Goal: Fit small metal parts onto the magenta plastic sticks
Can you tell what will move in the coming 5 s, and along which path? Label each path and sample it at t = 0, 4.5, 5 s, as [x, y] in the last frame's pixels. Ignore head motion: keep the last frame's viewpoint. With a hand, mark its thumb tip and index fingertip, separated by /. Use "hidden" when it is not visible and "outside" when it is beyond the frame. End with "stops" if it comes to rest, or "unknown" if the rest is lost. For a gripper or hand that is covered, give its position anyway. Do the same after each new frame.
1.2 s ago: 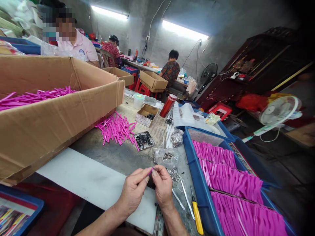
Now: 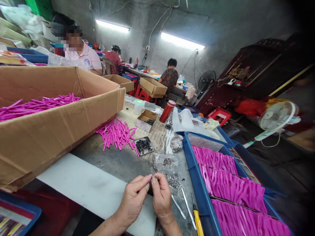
left hand: [149, 184]/[155, 176] [70, 175]/[78, 174] [99, 151]/[101, 154]

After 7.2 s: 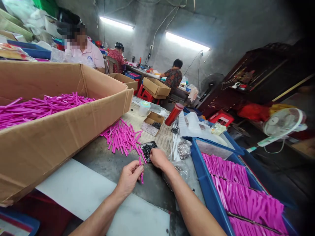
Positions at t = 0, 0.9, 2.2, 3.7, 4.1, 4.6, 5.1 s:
magenta plastic stick: [141, 170] [140, 174] [138, 173] hidden [136, 165] [138, 167] [138, 165]
small black metal clip: hidden [149, 161] hidden hidden [142, 166] [144, 164] [146, 166]
right hand: [152, 155]/[150, 156] [150, 161]/[152, 163] [155, 156]/[153, 158] [149, 160]/[148, 164] [145, 166]/[144, 170] [146, 165]/[147, 167] [147, 167]/[149, 164]

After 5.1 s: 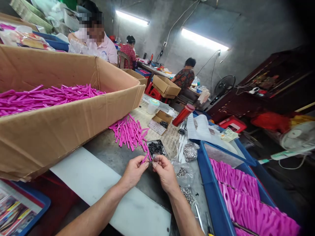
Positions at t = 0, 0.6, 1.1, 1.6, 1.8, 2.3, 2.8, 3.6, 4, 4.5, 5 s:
magenta plastic stick: [144, 160] [144, 161] [148, 163] [149, 165] [148, 165] [149, 165] [150, 165] stops
left hand: [149, 163]/[150, 164] [151, 164]/[151, 165] [151, 167]/[155, 167] [150, 168]/[155, 169] [150, 168]/[154, 170] [150, 168]/[151, 176] [151, 166]/[152, 173] [150, 167]/[148, 177] [150, 168]/[146, 177] [151, 167]/[153, 172] [151, 166]/[153, 169]
right hand: [153, 164]/[155, 161] [151, 167]/[151, 163] [156, 164]/[156, 162] [157, 162]/[156, 161] [157, 162]/[156, 161] [156, 162]/[155, 162] [155, 163]/[155, 164] [156, 163]/[155, 166] [155, 164]/[154, 167] [160, 162]/[157, 166] [182, 169]/[178, 171]

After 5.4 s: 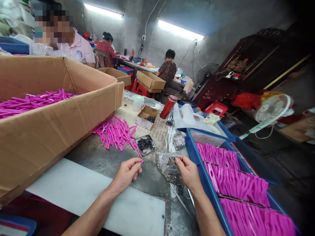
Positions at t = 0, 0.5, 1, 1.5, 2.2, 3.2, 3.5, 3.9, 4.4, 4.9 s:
magenta plastic stick: [141, 162] [142, 163] [142, 164] [142, 164] [142, 164] [141, 166] [141, 166] [141, 166] [144, 167] [154, 178]
left hand: [141, 164]/[144, 163] [143, 167]/[144, 163] [142, 167]/[144, 163] [142, 167]/[145, 163] [141, 167]/[145, 164] [140, 168]/[145, 165] [140, 167]/[145, 165] [140, 168]/[145, 164] [141, 169]/[147, 166] [151, 182]/[158, 178]
right hand: [176, 158]/[175, 162] [177, 159]/[173, 159] [171, 161]/[169, 163] [172, 161]/[170, 162] [172, 160]/[169, 162] [170, 161]/[168, 163] [171, 161]/[169, 164] [172, 163]/[171, 165] [160, 173]/[160, 172] [161, 179]/[160, 179]

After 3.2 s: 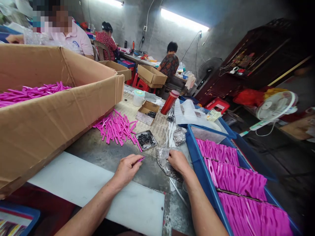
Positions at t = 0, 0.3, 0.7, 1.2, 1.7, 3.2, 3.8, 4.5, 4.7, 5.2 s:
magenta plastic stick: [141, 160] [140, 160] [141, 160] [143, 161] [154, 172] [157, 176] stops
left hand: [140, 162]/[145, 159] [140, 162]/[144, 159] [140, 162]/[145, 159] [141, 164]/[147, 160] [151, 176]/[158, 172] [155, 183]/[163, 176] stops
right hand: [170, 156]/[168, 158] [171, 156]/[169, 159] [172, 158]/[171, 160] [160, 167]/[160, 166] [160, 174]/[159, 173] [160, 177]/[157, 175] [160, 178]/[157, 180] stops

